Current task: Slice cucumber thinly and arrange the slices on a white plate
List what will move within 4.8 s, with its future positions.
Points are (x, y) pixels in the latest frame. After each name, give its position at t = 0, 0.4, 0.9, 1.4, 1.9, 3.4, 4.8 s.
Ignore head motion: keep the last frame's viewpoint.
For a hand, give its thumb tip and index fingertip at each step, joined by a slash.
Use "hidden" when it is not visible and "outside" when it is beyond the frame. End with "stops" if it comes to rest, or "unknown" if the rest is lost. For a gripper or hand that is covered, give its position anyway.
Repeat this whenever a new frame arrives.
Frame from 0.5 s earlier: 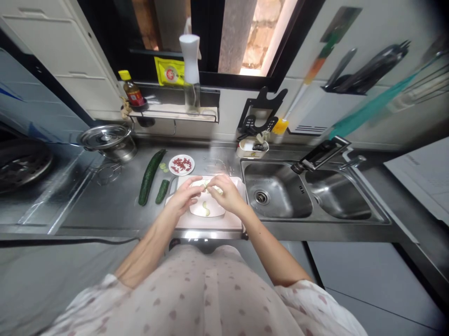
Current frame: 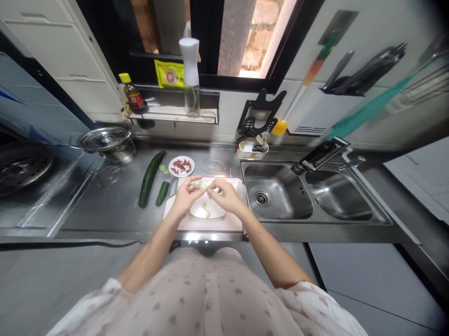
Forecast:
thin cucumber slice: (204, 187) (203, 190) (205, 205) (205, 208) (206, 208) (208, 210) (206, 212)
left hand: (207, 190)/(202, 177) (205, 194)/(201, 186) (204, 206)/(203, 204) (203, 211)/(205, 210) (204, 211)/(204, 211) (208, 214)/(203, 216) (183, 192)/(179, 191)
right hand: (209, 190)/(209, 193) (209, 193)/(207, 195) (209, 203)/(208, 205) (203, 208)/(208, 209) (207, 207)/(209, 208) (214, 207)/(213, 208) (214, 204)/(212, 204)

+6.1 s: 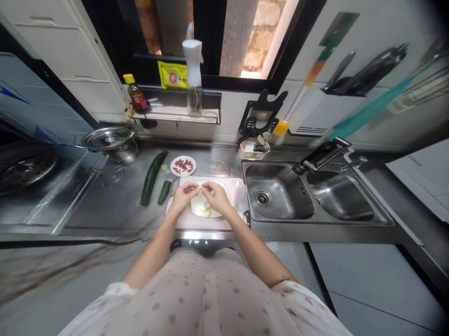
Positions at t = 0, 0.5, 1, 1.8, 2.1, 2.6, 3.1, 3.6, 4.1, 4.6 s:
right hand: (204, 189)/(201, 187) (205, 188)/(203, 191) (203, 191)/(201, 193) (202, 191)/(200, 194) (202, 194)/(200, 196) (202, 194)/(200, 196) stops

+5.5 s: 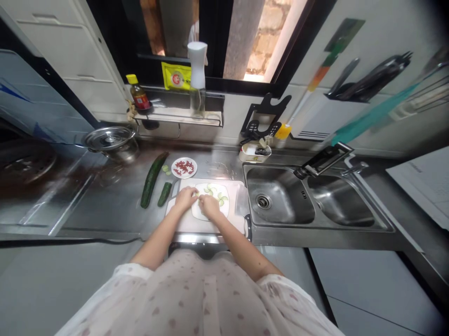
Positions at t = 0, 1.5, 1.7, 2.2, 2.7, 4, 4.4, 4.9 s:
thin cucumber slice: hidden (187, 191) (187, 190) (200, 187) (202, 184) (201, 183) (200, 185) (199, 194)
left hand: (197, 196)/(197, 192) (186, 191)/(184, 191) (187, 190)/(185, 189) (199, 186)/(197, 183) (195, 178)/(199, 182) (202, 186)/(198, 174) (201, 191)/(198, 181) (197, 197)/(197, 192)
right hand: (201, 200)/(200, 200) (227, 205)/(224, 205) (226, 204)/(223, 204) (207, 185)/(205, 182) (206, 179)/(205, 183) (205, 183)/(204, 187) (203, 188)/(203, 190) (203, 194)/(202, 196)

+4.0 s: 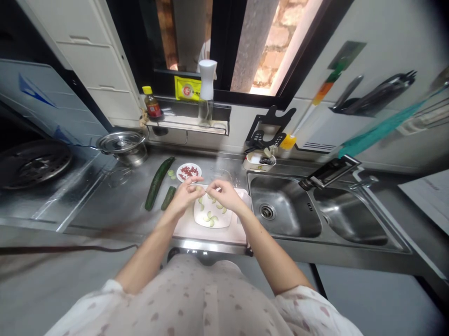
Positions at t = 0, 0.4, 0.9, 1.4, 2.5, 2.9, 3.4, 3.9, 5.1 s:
thin cucumber slice: (205, 189) (204, 191) (202, 199) stops
left hand: (206, 192)/(203, 179) (204, 197)/(202, 187) (200, 203)/(200, 198) (200, 202)/(200, 199) (198, 209)/(202, 206) (198, 209)/(201, 207) (199, 208)/(199, 209) (199, 207)/(199, 209) (182, 176)/(182, 176)
right hand: (209, 189)/(208, 193) (207, 194)/(206, 196) (206, 200)/(205, 202) (205, 201)/(204, 202) (206, 201)/(206, 200) (208, 202)/(208, 202) (208, 202)/(208, 203) (209, 202)/(208, 203) (228, 205)/(225, 206)

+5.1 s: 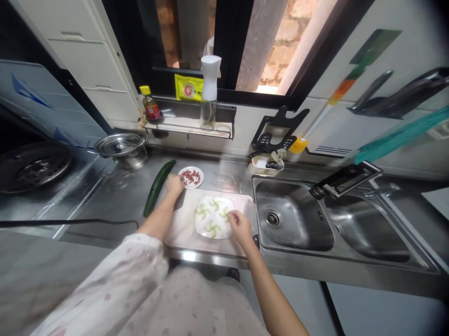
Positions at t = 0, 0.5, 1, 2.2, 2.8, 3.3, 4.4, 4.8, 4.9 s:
small red garnish piece: hidden hidden hidden (212, 191) (214, 201) stops
right hand: (231, 214)/(228, 216) (231, 213)/(228, 214) (230, 204)/(227, 205) (220, 194)/(219, 196) (219, 202)/(219, 205) stops

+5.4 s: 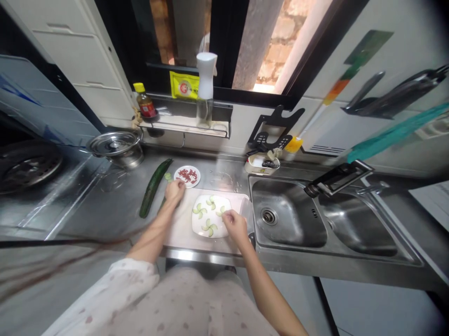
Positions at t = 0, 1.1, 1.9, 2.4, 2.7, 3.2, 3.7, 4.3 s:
small red garnish piece: hidden hidden (211, 196) (215, 201) (218, 203) (227, 209) (222, 213) (222, 213)
right hand: (225, 214)/(224, 218) (228, 215)/(227, 218) (221, 200)/(218, 198) (219, 203)/(216, 203) (220, 203)/(218, 205) (226, 208)/(226, 209) (226, 213)/(226, 213) (225, 213)/(224, 212)

